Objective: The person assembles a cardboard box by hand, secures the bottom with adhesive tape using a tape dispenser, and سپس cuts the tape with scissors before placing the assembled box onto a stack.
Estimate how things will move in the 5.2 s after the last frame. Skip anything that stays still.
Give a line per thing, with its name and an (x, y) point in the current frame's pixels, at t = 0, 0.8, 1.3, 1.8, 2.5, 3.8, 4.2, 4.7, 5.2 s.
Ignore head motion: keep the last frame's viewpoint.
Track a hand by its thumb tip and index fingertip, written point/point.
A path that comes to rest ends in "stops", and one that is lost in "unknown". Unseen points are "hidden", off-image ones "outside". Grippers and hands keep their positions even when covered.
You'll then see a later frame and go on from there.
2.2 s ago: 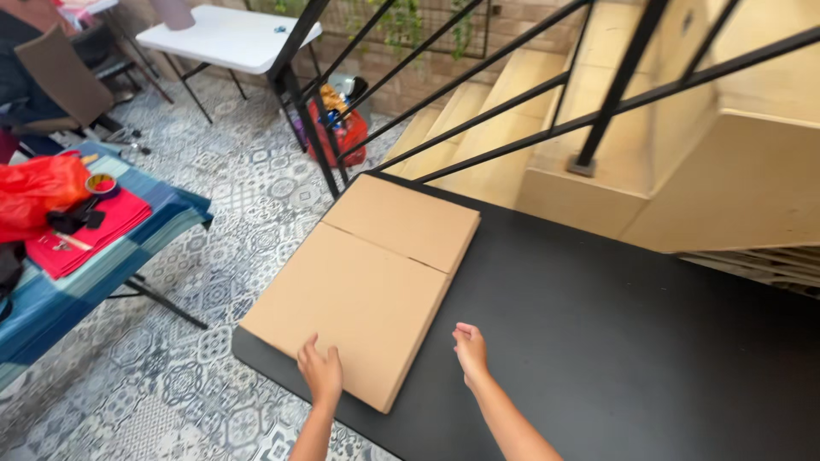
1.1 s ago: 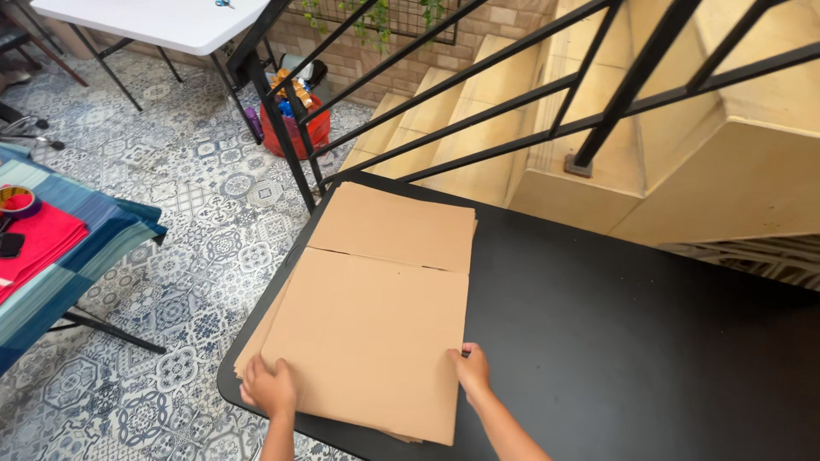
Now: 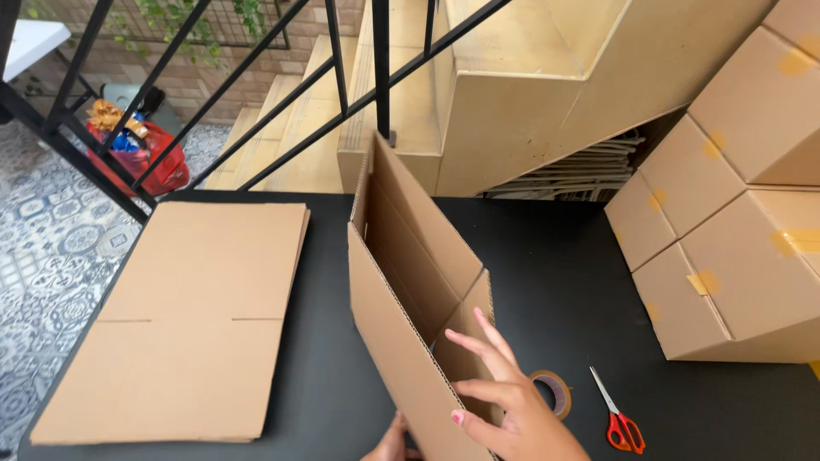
brown cardboard box: (416, 314) (422, 322) (429, 318) (425, 306) (427, 314) (459, 318) (443, 316) (435, 320) (433, 314)
left hand: (400, 407)/(424, 418) (359, 290)/(297, 253) (295, 254)/(287, 207) (365, 204)/(389, 174) (410, 291)/(413, 249) (411, 336)/(388, 278) (434, 329)/(416, 292) (427, 328)/(416, 291) (427, 325)/(414, 290)
right hand: (451, 410)/(456, 415) (487, 397)/(440, 394) (483, 423)/(469, 408) (440, 401)/(429, 396) (427, 337)/(430, 334) (408, 393)/(398, 374) (516, 405)/(509, 405) (483, 358)/(483, 299) (438, 373)/(438, 326)

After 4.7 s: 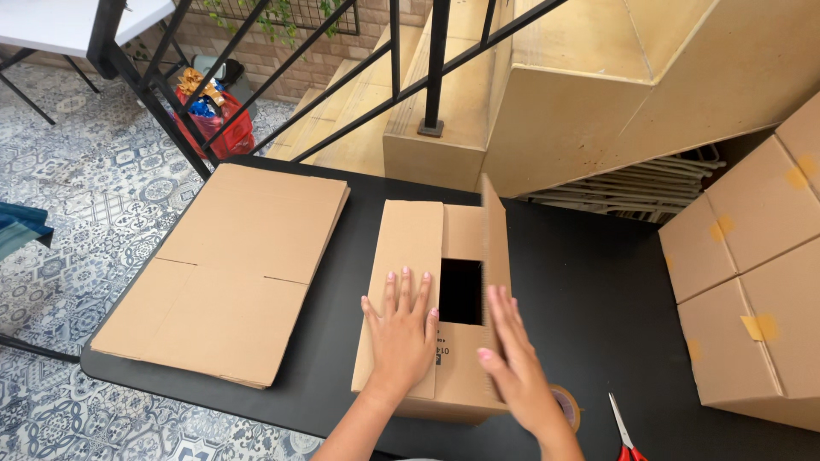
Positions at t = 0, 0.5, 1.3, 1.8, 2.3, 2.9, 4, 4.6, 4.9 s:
roll of brown packing tape: (564, 410) (564, 410) (564, 410) (564, 410) (564, 410) (564, 410) (530, 244) (437, 240) (439, 239)
left hand: (433, 310)/(429, 273) (434, 307)/(427, 271) (440, 315)/(438, 278) (447, 335)/(445, 294) (445, 346)/(443, 302) (444, 349)/(443, 305) (449, 350)/(447, 305) (419, 336)/(434, 340) (417, 226)/(413, 209)
right hand: (479, 346)/(491, 290) (436, 356)/(445, 310) (447, 359)/(445, 316) (449, 355)/(448, 312) (447, 349)/(448, 309) (566, 359)/(579, 347) (513, 270)/(555, 273) (426, 267)/(450, 263) (423, 266)/(447, 259)

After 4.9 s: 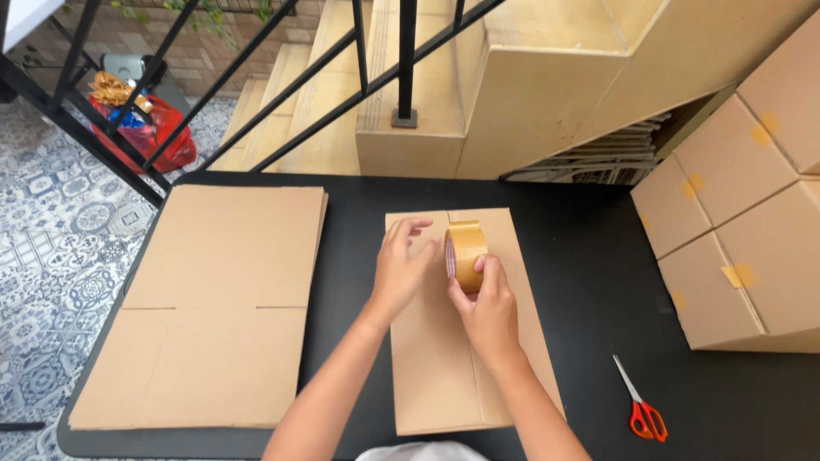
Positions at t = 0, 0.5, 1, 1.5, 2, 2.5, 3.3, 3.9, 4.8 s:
left hand: (438, 243)/(430, 225) (458, 212)/(459, 210) (444, 171)/(442, 173) (441, 199)/(435, 198) (442, 201)/(433, 200) (443, 205)/(429, 200) (434, 216)/(429, 209) (416, 239)/(417, 207) (497, 433)/(480, 365)
right hand: (449, 282)/(475, 273) (441, 266)/(473, 244) (446, 265)/(466, 226) (448, 258)/(470, 223) (447, 258)/(469, 224) (445, 256)/(465, 221) (444, 259)/(464, 226) (446, 260)/(468, 225) (467, 266)/(482, 225)

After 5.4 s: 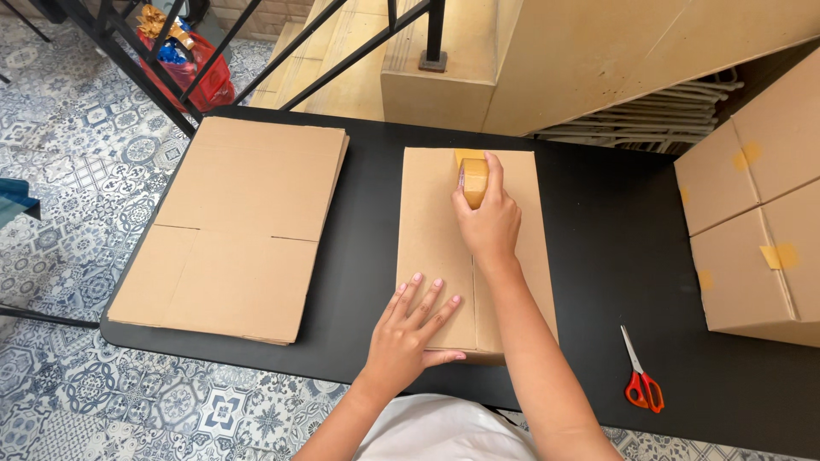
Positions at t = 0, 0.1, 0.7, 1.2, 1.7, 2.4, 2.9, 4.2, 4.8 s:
brown cardboard box: (474, 251) (473, 252) (476, 245) (479, 241) (484, 240) (483, 240) (482, 241) (478, 245) (485, 234)
roll of brown packing tape: (473, 182) (472, 183) (482, 263) (491, 368) (490, 368) (490, 368) (491, 369) (494, 385) (494, 383)
left hand: (470, 355)/(461, 299) (469, 354)/(461, 299) (470, 344)/(457, 288) (474, 337)/(460, 280) (472, 336)/(461, 278) (473, 336)/(462, 278) (477, 346)/(465, 283) (504, 174)/(498, 142) (493, 342)/(515, 322)
right hand: (460, 188)/(485, 156) (461, 189)/(483, 156) (465, 254)/(499, 232) (474, 369)/(498, 336) (475, 369)/(499, 337) (476, 371)/(496, 337) (475, 372)/(497, 342) (477, 372)/(494, 341) (485, 369)/(505, 343)

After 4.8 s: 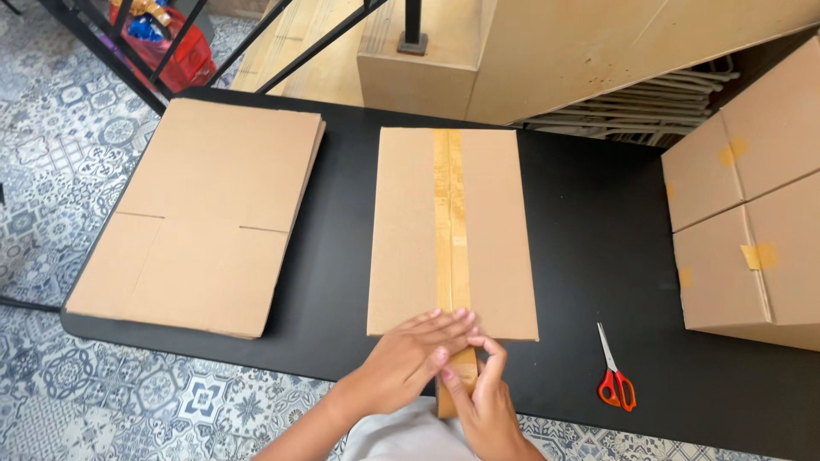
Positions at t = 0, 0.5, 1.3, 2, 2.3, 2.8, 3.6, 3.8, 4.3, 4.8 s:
roll of brown packing tape: (456, 387) (455, 389) (445, 353) (441, 354) (438, 356) (438, 353) (437, 364) (437, 365) (435, 367) (434, 374)
red-handled scissors: (612, 371) (612, 371) (612, 371) (612, 371) (612, 371) (610, 364) (609, 372) (603, 371) (568, 338) (514, 348)
left hand: (448, 349)/(478, 325) (472, 410)/(461, 389) (460, 353)/(466, 362) (454, 338)/(460, 355) (452, 338)/(459, 354) (447, 337)/(455, 352) (444, 353)/(431, 325) (441, 352)/(429, 327) (441, 355)/(436, 335) (439, 360)/(436, 334)
right hand: (447, 372)/(471, 344) (490, 327)/(485, 319) (454, 293)/(446, 281) (443, 301)/(446, 286) (443, 303)/(446, 281) (611, 368)/(628, 365) (601, 387)/(624, 393) (596, 384)/(606, 391) (595, 366)/(568, 345) (535, 375)/(531, 356)

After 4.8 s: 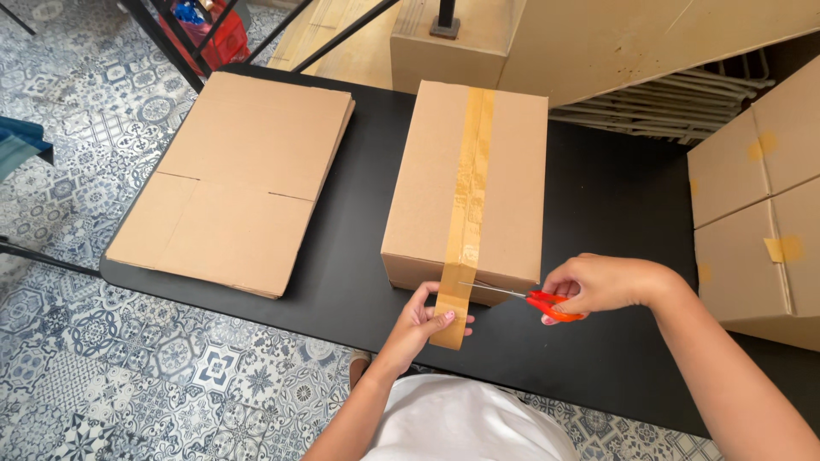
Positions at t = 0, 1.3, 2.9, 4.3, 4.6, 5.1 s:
roll of brown packing tape: (448, 325) (447, 310) hidden (511, 303) (511, 288) (511, 288)
red-handled scissors: (529, 297) (507, 286) hidden (562, 307) (571, 261) (571, 261)
right hand: (547, 326)/(544, 312) (533, 305)/(530, 292) unknown

